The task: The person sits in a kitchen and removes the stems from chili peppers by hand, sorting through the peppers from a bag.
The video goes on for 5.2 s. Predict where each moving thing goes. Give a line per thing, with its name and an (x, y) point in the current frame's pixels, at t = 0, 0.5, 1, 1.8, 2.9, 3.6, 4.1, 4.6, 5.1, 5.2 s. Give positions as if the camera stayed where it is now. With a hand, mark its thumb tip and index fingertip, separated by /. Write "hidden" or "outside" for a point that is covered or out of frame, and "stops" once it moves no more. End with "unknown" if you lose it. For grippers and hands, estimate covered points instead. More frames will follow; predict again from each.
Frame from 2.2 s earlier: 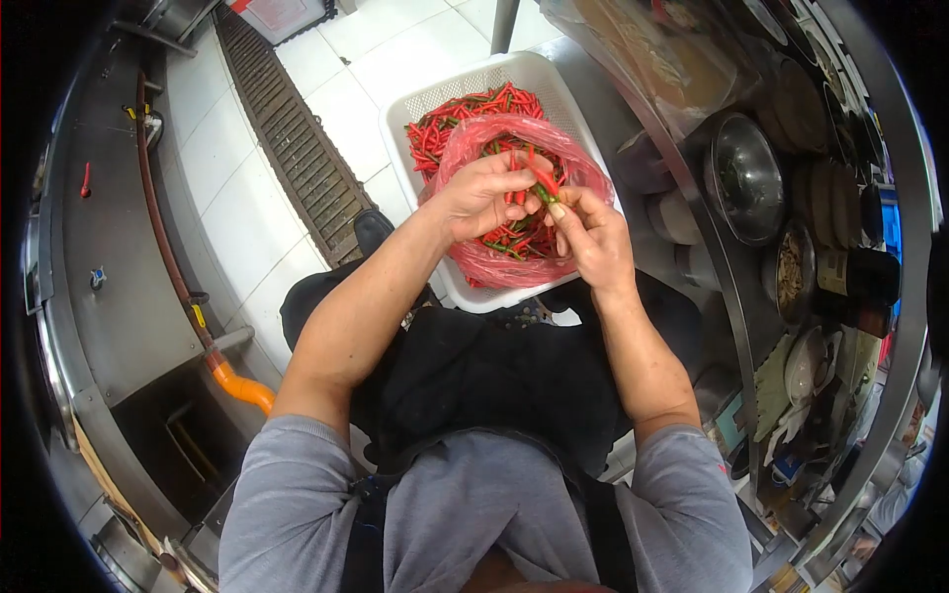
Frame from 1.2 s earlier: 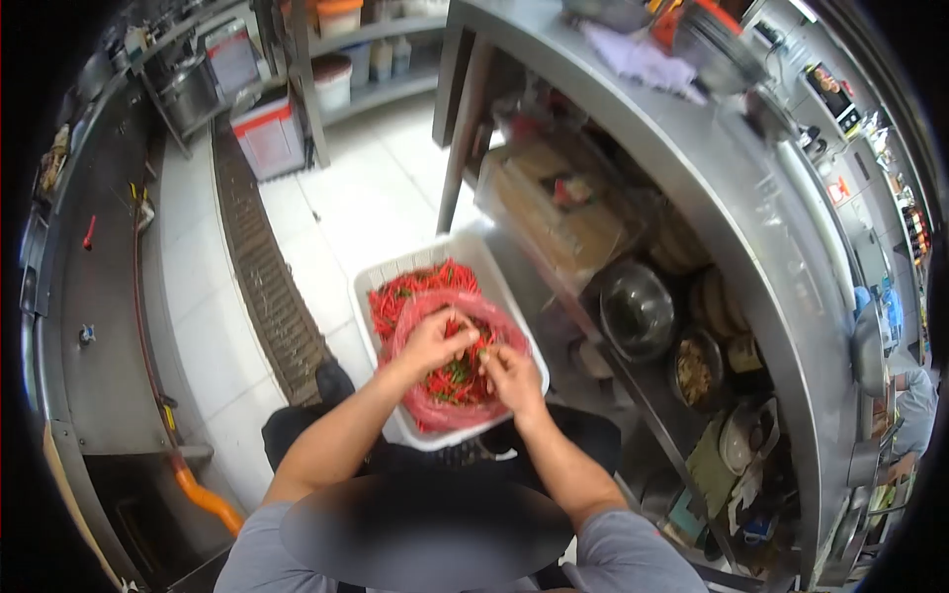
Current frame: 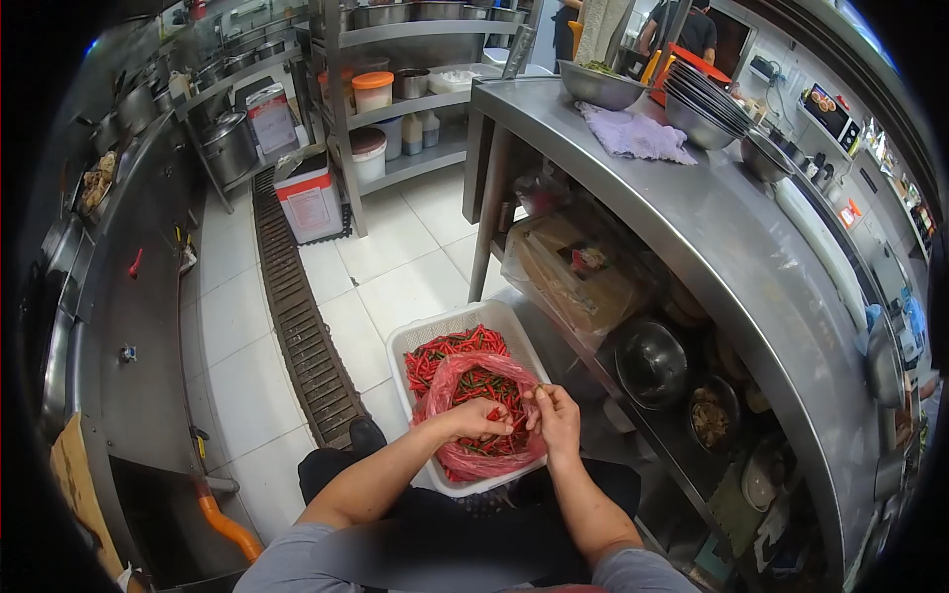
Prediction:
handful of red and green chilies: (498, 417) (491, 400) (489, 395) (440, 393) (414, 396) (404, 400) (410, 399) (381, 377) hidden hidden
green chili stems: hidden hidden hidden hidden hidden hidden hidden hidden (602, 401) (644, 388)
left hand: (512, 427)/(504, 426) (502, 401)/(498, 398) (502, 395)/(496, 399) (460, 373)/(459, 378) (423, 376)/(423, 383) (412, 380)/(412, 385) (418, 383)/(419, 388) (383, 360)/(385, 361) (420, 337)/(421, 325) (434, 343)/(434, 330)
right hand: (540, 387)/(533, 389) (509, 405)/(505, 409) (503, 407)/(504, 413) (535, 410)/(535, 404) (583, 413)/(585, 407) (576, 416)/(578, 410) (582, 417)/(584, 412) (586, 417)/(587, 410) (603, 404)/(604, 398) (644, 391)/(647, 384)

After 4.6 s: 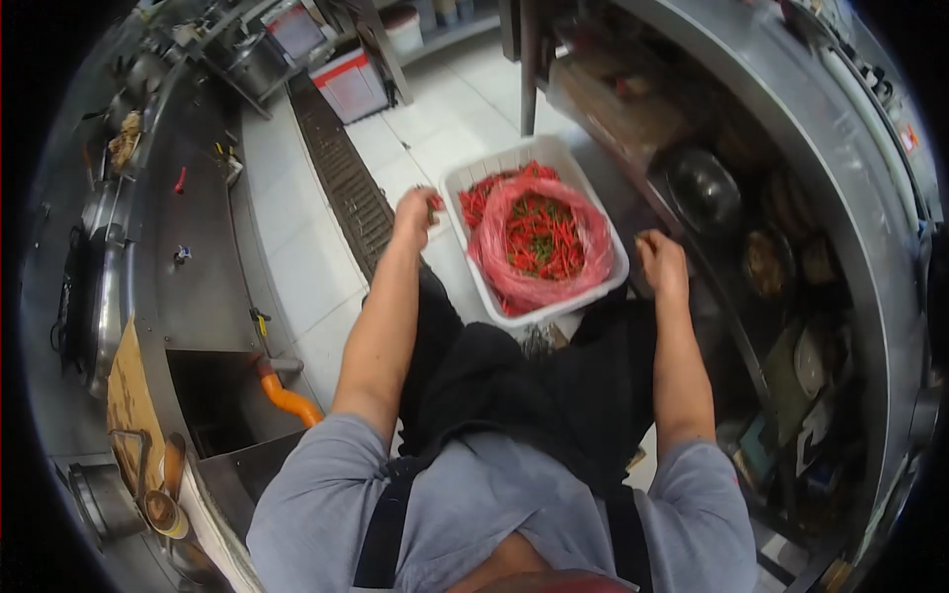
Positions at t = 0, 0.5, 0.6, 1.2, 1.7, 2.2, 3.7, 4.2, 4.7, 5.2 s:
green chili stems: hidden (656, 217) (697, 205) hidden hidden hidden hidden hidden hidden hidden
small bunch of red chilies: hidden hidden hidden hidden hidden hidden (542, 233) (546, 219) (550, 205) (573, 214)
left hand: (434, 187)/(436, 188) (471, 164)/(471, 155) (484, 167)/(484, 158) (501, 183)/(505, 174) (515, 239)/(524, 236) (518, 230)/(519, 231) (553, 219)/(546, 227) (545, 227)/(545, 216) (537, 200)/(532, 202) (569, 221)/(569, 225)
right hand: (640, 240)/(642, 235) (657, 219)/(657, 214) (697, 207)/(700, 202) (577, 223)/(580, 218) (705, 168)/(707, 161) (575, 225)/(576, 217) (548, 252)/(547, 250) (545, 252)/(547, 249) (568, 224)/(570, 230) (576, 217)/(572, 219)

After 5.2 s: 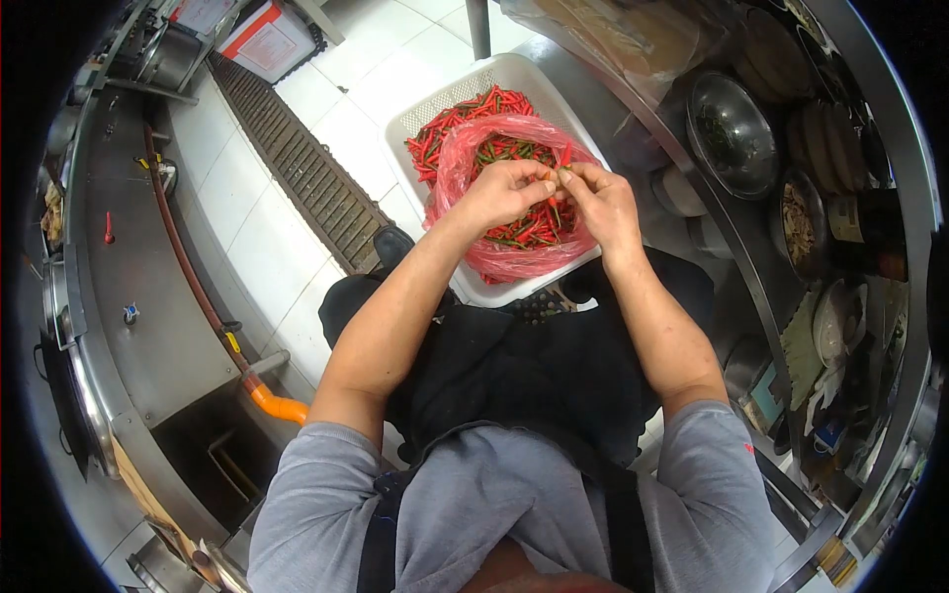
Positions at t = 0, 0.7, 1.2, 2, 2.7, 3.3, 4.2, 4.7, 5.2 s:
small bunch of red chilies: (558, 168) (540, 170) (541, 166) (480, 164) (480, 158) (530, 170) (503, 169) (525, 196) (546, 187)
green chili stems: hidden (558, 177) (554, 181) (748, 134) hidden hidden hidden hidden hidden
left hand: (555, 181)/(554, 183) (530, 155)/(537, 156) (537, 157)/(543, 156) (496, 131)/(493, 135) (490, 138)/(486, 143) (533, 174)/(529, 179) (515, 157)/(505, 176) (530, 206)/(527, 191) (537, 199)/(542, 187)
right hand: (563, 173)/(557, 173) (551, 183)/(547, 187) (552, 185)/(546, 189) (739, 132)/(745, 115) (540, 200)/(542, 190) (537, 191)/(537, 192) (566, 168)/(567, 163) (544, 198)/(549, 192) (558, 188)/(555, 192)

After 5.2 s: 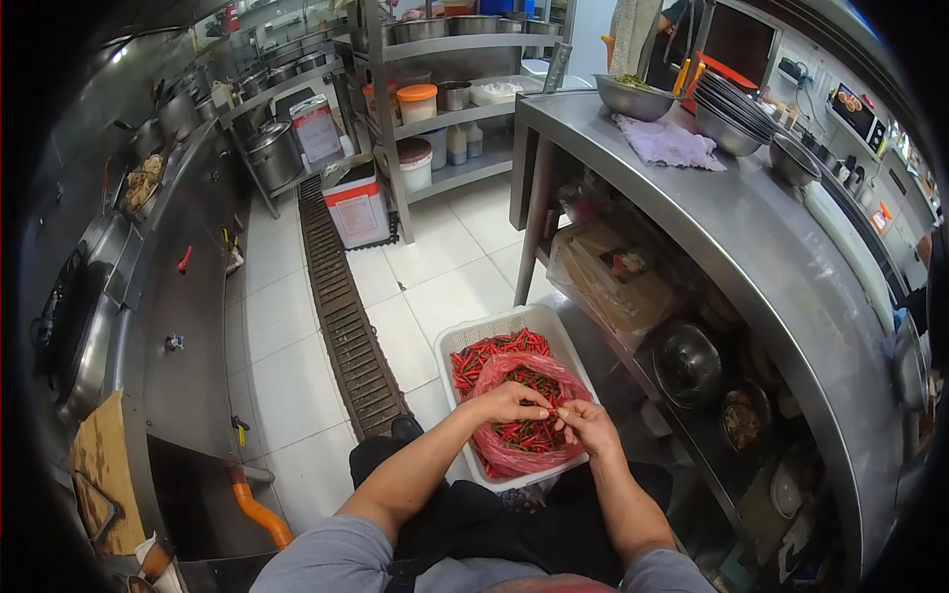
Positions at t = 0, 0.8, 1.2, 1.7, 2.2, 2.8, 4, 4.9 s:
small bunch of red chilies: (552, 405) (544, 392) (535, 383) (476, 347) hidden hidden hidden hidden
green chili stems: hidden hidden (543, 403) (546, 406) (681, 360) hidden hidden hidden
left hand: (545, 411)/(549, 405) (548, 396)/(549, 388) (541, 380)/(542, 385) (482, 340)/(482, 324) (490, 342)/(494, 329) (482, 351)/(488, 337) (532, 394)/(533, 386) (537, 383)/(543, 381)
right hand: (560, 406)/(557, 409) (550, 403)/(548, 413) (548, 402)/(543, 399) (547, 408)/(544, 405) (692, 354)/(700, 340) (542, 393)/(543, 388) (557, 401)/(556, 404) (553, 402)/(549, 407)

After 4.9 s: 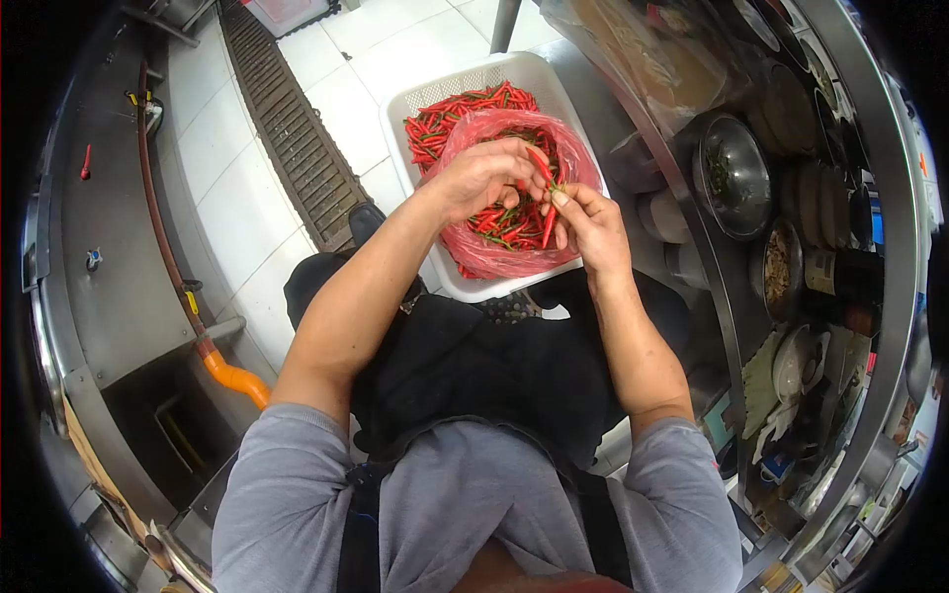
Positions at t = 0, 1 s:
red chili pepper: (540, 166) (529, 189)
red chili pepper: (549, 225) (528, 230)
left hand: (529, 160)/(537, 156) (537, 164)/(535, 177)
right hand: (553, 191)/(546, 197) (536, 204)/(530, 200)

